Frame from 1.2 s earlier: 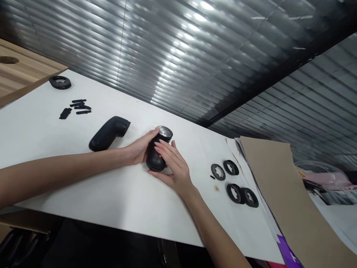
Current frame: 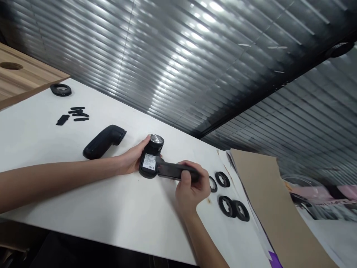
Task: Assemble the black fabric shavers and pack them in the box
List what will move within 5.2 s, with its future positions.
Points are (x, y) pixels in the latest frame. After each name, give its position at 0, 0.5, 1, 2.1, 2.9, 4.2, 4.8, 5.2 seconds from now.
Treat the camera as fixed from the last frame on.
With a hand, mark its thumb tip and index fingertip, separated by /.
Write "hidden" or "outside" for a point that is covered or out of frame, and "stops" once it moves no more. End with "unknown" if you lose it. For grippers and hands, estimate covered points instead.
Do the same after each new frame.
smoky translucent lint cover: (177, 172) (176, 161) (179, 170) (178, 163) (178, 163) (179, 155) (178, 157) (173, 158)
left hand: (150, 134)/(163, 151) (150, 135)/(161, 149) (150, 135)/(162, 149) (152, 146)/(159, 149) (154, 146)/(156, 145) (155, 137)/(159, 149) (157, 137)/(159, 148) (155, 136)/(160, 152)
right hand: (180, 170)/(183, 165) (183, 155)/(178, 151) (192, 154)/(179, 157) (196, 154)/(183, 154) (196, 154)/(184, 154) (179, 160)/(185, 154) (178, 161)/(184, 153) (175, 165)/(181, 156)

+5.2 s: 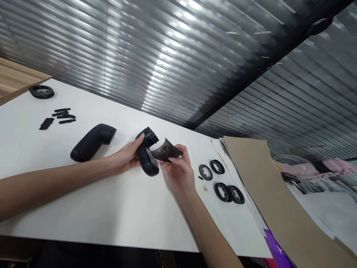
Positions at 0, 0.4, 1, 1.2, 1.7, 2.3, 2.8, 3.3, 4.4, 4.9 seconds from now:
smoky translucent lint cover: (167, 152) (168, 155) (168, 158) (166, 159) (167, 161) (163, 162) (162, 162) stops
left hand: (146, 131)/(154, 146) (151, 136)/(152, 148) (152, 136)/(149, 140) (154, 140)/(150, 143) (156, 145)/(153, 145) (154, 141)/(152, 145) (152, 138)/(153, 147) (151, 136)/(150, 148) stops
right hand: (169, 158)/(174, 149) (173, 157)/(179, 152) (174, 157)/(169, 157) (174, 158)/(168, 159) (173, 159)/(168, 161) (171, 164)/(165, 162) (169, 165)/(164, 162) stops

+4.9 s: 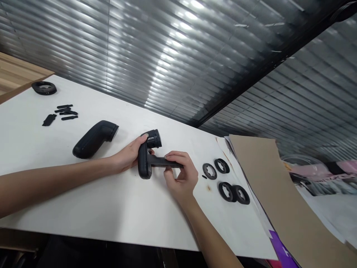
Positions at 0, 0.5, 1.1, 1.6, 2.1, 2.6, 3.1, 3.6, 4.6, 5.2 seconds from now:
left hand: (154, 131)/(151, 145) (156, 132)/(152, 144) (149, 134)/(151, 145) (152, 133)/(150, 144) (150, 133)/(151, 146) (153, 133)/(152, 146) (153, 134)/(152, 147) (153, 134)/(154, 148) (147, 134)/(151, 144) (145, 130)/(150, 140)
right hand: (170, 165)/(166, 161) (170, 164)/(167, 161) (168, 164)/(166, 159) (168, 165)/(167, 161) (169, 164)/(168, 159) (168, 165)/(167, 159) (167, 165)/(166, 159) (170, 165)/(169, 160) (165, 164)/(165, 160) (155, 166)/(157, 156)

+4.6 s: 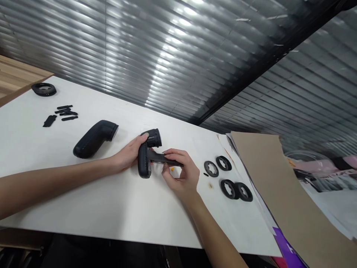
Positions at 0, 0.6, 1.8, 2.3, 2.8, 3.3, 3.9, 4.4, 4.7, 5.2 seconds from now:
black fabric shaver body: (146, 153) (147, 149) (148, 154) (149, 155) (151, 162) (152, 163) (158, 152) (157, 147) (158, 145) (155, 144)
smoky translucent lint cover: (164, 159) (159, 160) (150, 162) (150, 164) (149, 172) (150, 172) hidden hidden hidden hidden
left hand: (148, 133)/(151, 143) (145, 129)/(151, 139) (153, 131)/(158, 146) (163, 147)/(165, 145) (161, 170)/(168, 150) (161, 154)/(170, 154) (160, 141)/(164, 151) (154, 136)/(165, 132) (158, 161)/(147, 115) (158, 167)/(141, 113)
right hand: (166, 163)/(166, 159) (156, 164)/(157, 154) (146, 184)/(150, 160) (136, 179)/(167, 140) (137, 183)/(162, 144) (139, 182)/(164, 144) (184, 144)/(176, 135) (178, 139)/(165, 142) (175, 145)/(152, 149) (161, 155)/(152, 154)

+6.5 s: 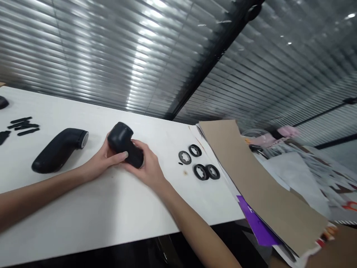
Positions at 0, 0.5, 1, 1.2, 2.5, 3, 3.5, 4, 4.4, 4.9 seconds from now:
black fabric shaver body: (124, 144) (121, 152) (123, 153) (125, 159) (127, 167) (127, 171) (127, 176) (128, 179) stops
black plastic ring cap: (195, 150) (195, 150) (198, 139) (162, 136) (145, 154) (144, 159) (144, 163) (142, 168) (141, 173) (139, 178)
left hand: (129, 152)/(123, 131) (124, 145)/(126, 144) (127, 146)/(126, 142) (130, 153)/(129, 144) (133, 152)/(139, 163) (133, 158)/(144, 149) (132, 171)/(145, 151) (134, 176)/(146, 154) (131, 186)/(147, 166) (125, 188)/(141, 171)
right hand: (123, 164)/(132, 142) (188, 139)/(192, 137) (196, 133)/(198, 130) (174, 133)/(173, 131) (148, 140)/(136, 139) (146, 142)/(134, 143) (145, 147)/(135, 143) (151, 139)/(132, 147) (168, 140)/(145, 139) (156, 139)/(138, 142)

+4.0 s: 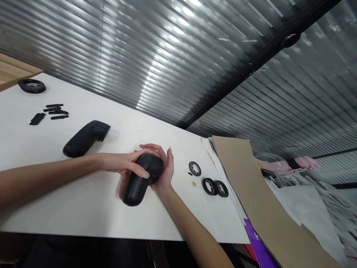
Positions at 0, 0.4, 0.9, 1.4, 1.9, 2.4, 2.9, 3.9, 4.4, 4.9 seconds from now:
black fabric shaver body: (139, 178) (140, 180) (139, 178) (136, 167) (137, 152) (137, 147) (138, 157) (138, 159) (135, 164) (134, 162)
black plastic ring cap: (157, 170) (157, 176) (154, 179) (155, 166) (160, 151) (149, 146) (151, 150) (154, 151) (153, 154) (154, 155)
left hand: (147, 176)/(158, 158) (145, 186)/(158, 169) (139, 187)/(153, 173) (135, 166)/(157, 160) (141, 141)/(152, 148) (139, 135)/(143, 149) (145, 148)/(150, 158) (149, 149)/(146, 142) (145, 155)/(143, 145) (148, 153)/(143, 134)
right hand: (168, 144)/(147, 148) (185, 148)/(162, 143) (172, 145)/(153, 144) (165, 149)/(147, 139) (165, 139)/(158, 142) (158, 124)/(149, 130) (160, 124)/(144, 133) (148, 135)/(139, 132) (148, 141)/(137, 134) (151, 141)/(140, 135)

